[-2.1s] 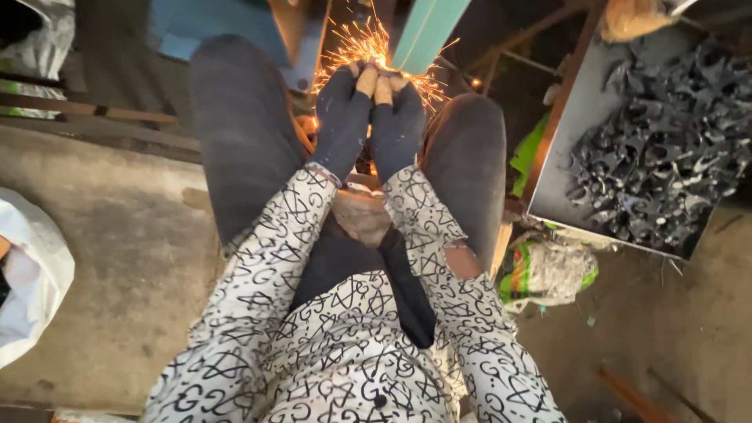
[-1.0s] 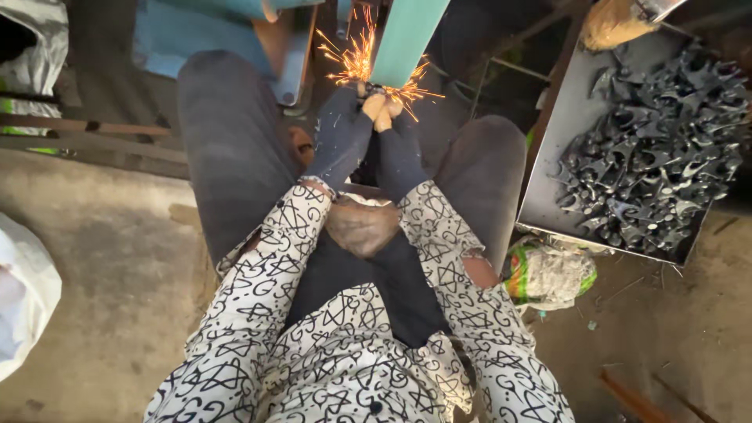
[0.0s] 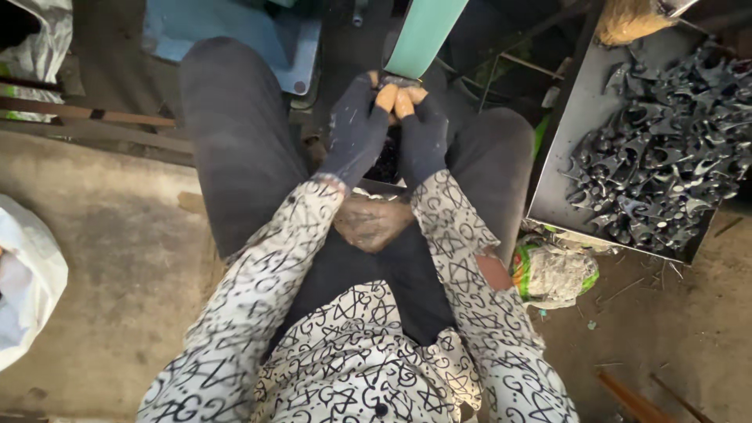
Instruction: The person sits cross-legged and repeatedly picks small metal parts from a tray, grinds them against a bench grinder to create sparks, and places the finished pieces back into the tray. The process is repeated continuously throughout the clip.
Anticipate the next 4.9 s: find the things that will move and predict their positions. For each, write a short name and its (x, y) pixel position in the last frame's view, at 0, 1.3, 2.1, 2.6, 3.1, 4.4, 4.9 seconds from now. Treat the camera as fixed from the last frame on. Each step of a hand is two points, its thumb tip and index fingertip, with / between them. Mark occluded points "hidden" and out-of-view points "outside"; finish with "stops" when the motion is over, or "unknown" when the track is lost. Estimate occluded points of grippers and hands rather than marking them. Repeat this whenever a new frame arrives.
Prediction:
small forked metal part: (398, 81) (397, 115) (400, 94) hidden hidden hidden hidden
small forked metal part: hidden hidden hidden hidden hidden (421, 82) (385, 74)
left hand: (389, 90)/(387, 78) (389, 105)/(389, 113) (394, 101)/(394, 92) (416, 138)/(406, 119) (427, 157)/(414, 136) (423, 90)/(422, 97) (376, 81)/(382, 82)
right hand: (400, 98)/(396, 95) (380, 141)/(394, 94) (395, 110)/(393, 95) (559, 70)/(577, 52) (622, 57)/(630, 54) (434, 64)/(437, 49) (390, 94)/(384, 90)

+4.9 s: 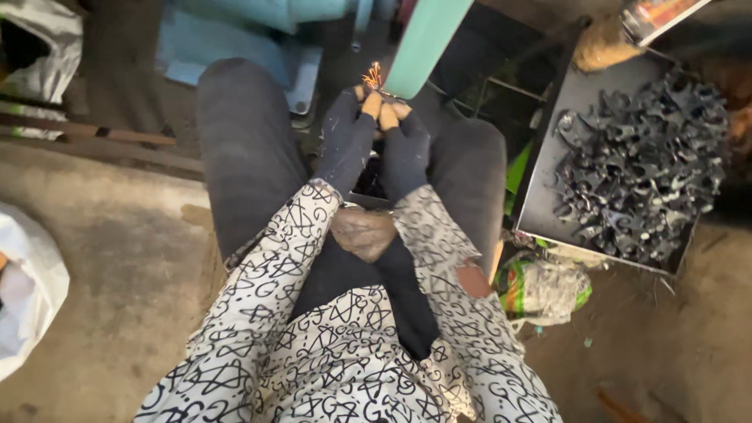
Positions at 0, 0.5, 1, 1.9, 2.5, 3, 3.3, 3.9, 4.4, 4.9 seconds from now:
small forked metal part: (381, 95) (384, 104) (410, 103) (382, 100) (394, 110) (392, 131) (395, 110) (394, 106) hidden hidden
small forked metal part: (570, 126) (570, 126) (570, 126) (570, 126) (570, 126) (570, 126) (570, 126) (570, 126) (570, 124) (391, 137)
left hand: (373, 101)/(378, 102) (372, 107)/(381, 108) (414, 108)/(416, 118) (374, 106)/(375, 110) (380, 114)/(392, 111) (382, 124)/(388, 133) (374, 122)/(395, 127) (386, 108)/(380, 114) (416, 172)/(408, 158) (386, 138)/(380, 140)
right hand: (385, 113)/(379, 109) (387, 114)/(387, 111) (414, 123)/(406, 125) (382, 112)/(379, 111) (389, 125)/(379, 103) (377, 159)/(390, 113) (386, 130)/(382, 114) (394, 122)/(394, 112) (569, 131)/(578, 119) (393, 139)/(399, 133)

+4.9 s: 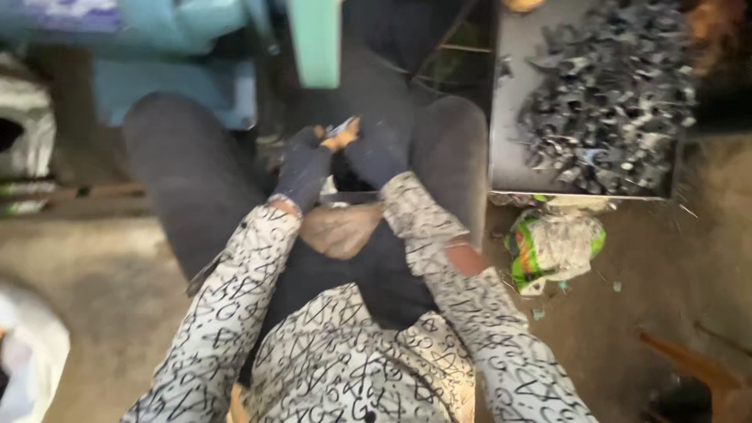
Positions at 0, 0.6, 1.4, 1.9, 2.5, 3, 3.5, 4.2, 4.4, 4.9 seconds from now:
small forked metal part: (340, 129) (342, 90) (311, 93) (341, 102) (322, 93) (306, 100) (325, 99) (327, 100) (326, 92) (334, 102)
left hand: (337, 131)/(334, 135) (355, 97)/(354, 101) (299, 96)/(309, 97) (340, 101)/(349, 110) (326, 101)/(330, 105) (302, 107)/(309, 110) (314, 99)/(330, 103) (313, 119)/(335, 117) (320, 101)/(341, 106) (335, 110)/(333, 108)
right hand: (344, 130)/(350, 123) (359, 65)/(356, 61) (316, 103)/(316, 99) (352, 118)/(343, 117) (327, 121)/(327, 107) (318, 111)/(316, 106) (325, 116)/(316, 106) (330, 115)/(321, 105) (331, 105)/(325, 102) (360, 103)/(367, 90)

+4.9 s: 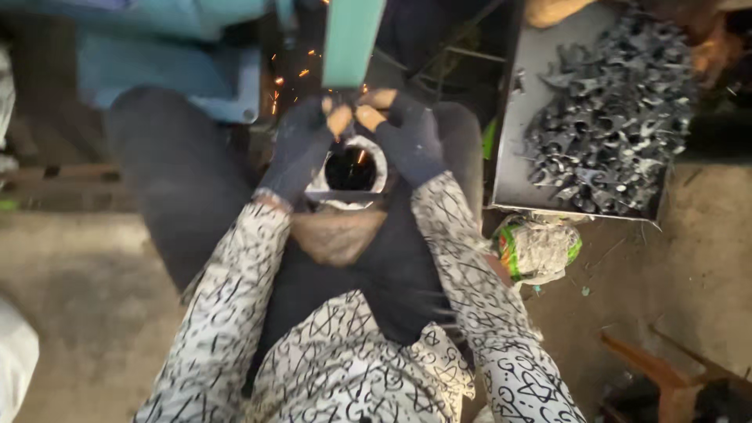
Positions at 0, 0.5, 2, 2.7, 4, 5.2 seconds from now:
small forked metal part: (518, 82) (421, 85) (332, 91) (341, 117) (320, 100) (344, 103)
left hand: (348, 112)/(344, 109) (378, 126)/(374, 121) (319, 90)/(321, 90) (340, 115)/(341, 107) (314, 109)/(320, 108) (327, 127)/(347, 125)
right hand: (376, 108)/(382, 94) (449, 80)/(442, 75) (337, 101)/(334, 100) (352, 128)/(349, 128) (329, 114)/(327, 110) (342, 121)/(336, 104)

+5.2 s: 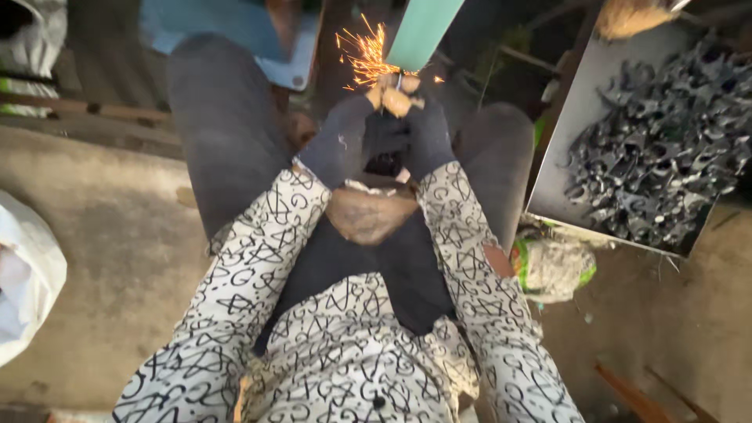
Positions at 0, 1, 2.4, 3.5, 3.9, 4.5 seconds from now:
small forked metal part: hidden hidden (418, 75) (386, 101) (410, 81) (399, 76)
left hand: (374, 105)/(394, 106) (420, 149)/(413, 127) (418, 88)/(409, 103) (385, 94)/(383, 88) (414, 83)/(424, 93) (395, 81)/(392, 82)
right hand: (391, 101)/(387, 83) (620, 41)/(656, 26) (431, 58)/(429, 48) (398, 112)/(391, 116) (413, 97)/(406, 96) (406, 90)/(400, 89)

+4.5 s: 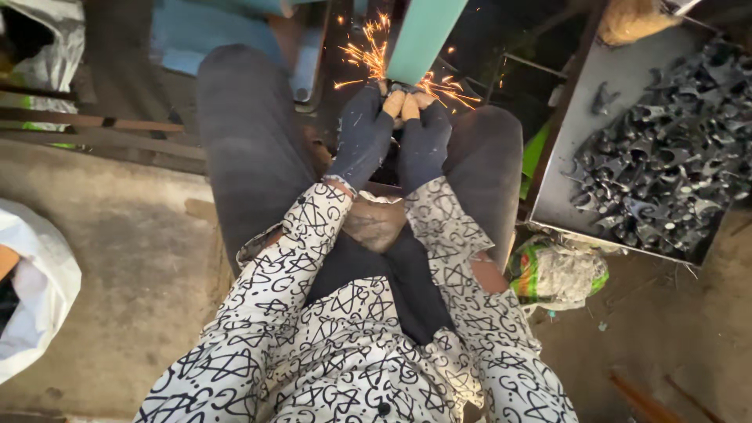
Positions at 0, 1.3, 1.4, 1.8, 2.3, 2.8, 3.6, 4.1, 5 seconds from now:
small forked metal part: (401, 88) (400, 95) (391, 87) (398, 120) (399, 87) (399, 92) hidden hidden hidden
small forked metal part: (604, 99) (604, 99) (604, 99) (604, 99) (604, 99) (604, 99) (400, 128) (413, 90) (380, 80)
left hand: (396, 93)/(394, 94) (387, 102)/(397, 108) (391, 100)/(400, 106) (389, 125)/(398, 128) (384, 92)/(399, 100) (396, 102)/(397, 100) (387, 125)/(384, 123) (414, 97)/(415, 96) (370, 75)/(371, 72)
right hand: (408, 101)/(403, 100) (394, 110)/(382, 93) (392, 104)/(379, 92) (379, 142)/(390, 101) (396, 98)/(393, 90) (412, 103)/(413, 96) (397, 128)/(403, 123) (427, 89)/(430, 77) (384, 87)/(370, 77)

